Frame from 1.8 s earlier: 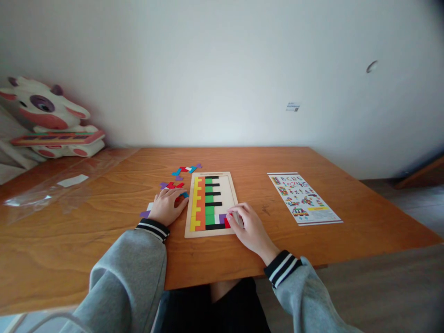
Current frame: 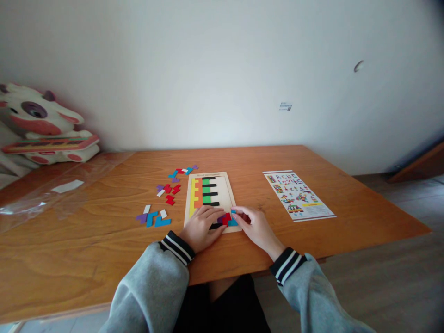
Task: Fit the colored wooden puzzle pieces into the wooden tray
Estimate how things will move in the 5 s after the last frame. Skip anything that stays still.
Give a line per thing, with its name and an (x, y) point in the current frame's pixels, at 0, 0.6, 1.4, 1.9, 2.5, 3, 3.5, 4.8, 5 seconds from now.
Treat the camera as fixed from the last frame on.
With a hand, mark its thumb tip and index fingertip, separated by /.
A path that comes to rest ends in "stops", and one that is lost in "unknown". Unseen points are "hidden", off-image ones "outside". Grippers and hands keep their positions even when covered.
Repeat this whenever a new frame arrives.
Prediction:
black bar puzzle piece: (212, 203) (212, 203) (212, 203) (212, 203) (209, 203) (214, 198) (213, 208) (210, 213) (210, 213)
right hand: (235, 215)/(231, 210) (231, 218)/(229, 212) (229, 220)/(228, 212) (228, 200)/(231, 208) (215, 207)/(216, 204) (219, 199)/(219, 197) (217, 207)/(220, 209) (214, 196)/(215, 194) (213, 196)/(214, 195)

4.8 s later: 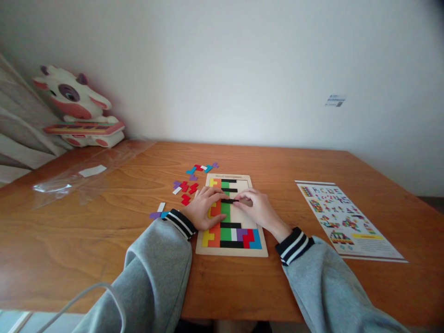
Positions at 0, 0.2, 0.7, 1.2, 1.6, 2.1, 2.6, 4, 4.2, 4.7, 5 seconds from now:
black bar puzzle piece: (230, 201) (230, 201) (233, 206) (229, 210) stops
left hand: (225, 217)/(230, 199) (223, 214)/(228, 200) (215, 209)/(230, 199) (216, 207)/(228, 199) (216, 207)/(227, 200) (217, 205)/(228, 198) stops
right hand: (234, 202)/(236, 201) (234, 202)/(236, 202) (239, 203)/(238, 204) (233, 210)/(233, 211) (235, 192)/(234, 187) (233, 191)/(233, 190) (236, 194)/(232, 186) (235, 197)/(232, 193) (235, 196)/(231, 195) (241, 191)/(238, 194) (236, 192)/(232, 193)

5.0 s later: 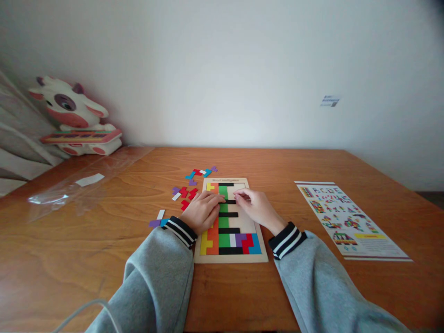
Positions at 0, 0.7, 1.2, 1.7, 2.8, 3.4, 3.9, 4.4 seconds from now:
black bar puzzle piece: (226, 184) (228, 185) (233, 187) (235, 190) (231, 192) (231, 192) (225, 191) (225, 191)
left hand: (219, 207)/(226, 204) (224, 208)/(227, 199) (229, 212)/(228, 197) (232, 217)/(229, 199) (230, 213)/(230, 200) stops
right hand: (236, 196)/(232, 197) (236, 194)/(230, 187) (236, 196)/(234, 195) (242, 194)/(236, 193) (238, 195)/(230, 196) (241, 196)/(238, 194) (236, 199)/(230, 195) (240, 195)/(233, 192)

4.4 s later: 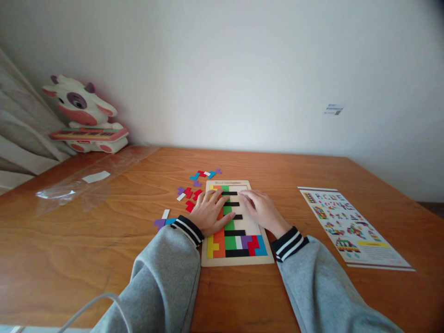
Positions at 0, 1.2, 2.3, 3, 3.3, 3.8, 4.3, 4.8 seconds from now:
left hand: (234, 215)/(231, 199) (228, 206)/(226, 194) (222, 201)/(223, 197) (222, 203)/(223, 199) (224, 204)/(225, 200) stops
right hand: (245, 198)/(238, 195) (244, 198)/(239, 196) (265, 189)/(252, 191) (256, 193)/(255, 185) (256, 193)/(253, 188) (254, 194)/(250, 190) stops

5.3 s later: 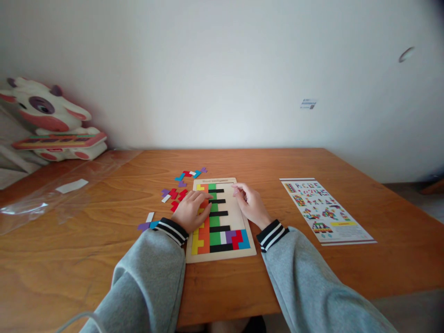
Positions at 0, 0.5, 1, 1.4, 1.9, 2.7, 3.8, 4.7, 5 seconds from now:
small white puzzle piece: (166, 198) (166, 198) (164, 200) (166, 198) (182, 200) (217, 205) (222, 219) stops
left hand: (210, 204)/(212, 200) (208, 202)/(209, 198) (169, 196)/(161, 198) (167, 197)/(167, 196) (173, 198)/(173, 195) (212, 209)/(215, 209) (212, 212)/(216, 209) stops
right hand: (236, 190)/(232, 188) (235, 191)/(232, 188) (235, 191)/(231, 188) (235, 192)/(232, 189) (235, 192)/(231, 189) (219, 206)/(217, 204) (217, 218)/(222, 217) (220, 207)/(226, 219) (220, 205)/(222, 216)

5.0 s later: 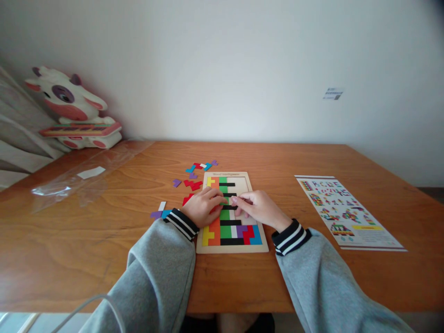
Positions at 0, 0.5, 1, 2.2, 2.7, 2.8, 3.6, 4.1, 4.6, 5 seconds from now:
purple puzzle piece: (177, 183) (178, 184) (180, 185) (188, 183) (222, 192) (228, 194) (232, 202) (237, 214) stops
left hand: (221, 205)/(227, 204) (192, 184)/(191, 177) (184, 185)/(182, 183) (193, 188)/(192, 181) (227, 197)/(222, 194) (229, 197)/(223, 196) (226, 196)/(225, 196) (227, 208)/(226, 206) stops
right hand: (232, 199)/(233, 210) (238, 190)/(243, 204) (240, 191)/(241, 199) (241, 191)/(240, 196) (231, 201)/(229, 197) (231, 199)/(230, 199) (235, 200)/(233, 200) (237, 212)/(240, 212) stops

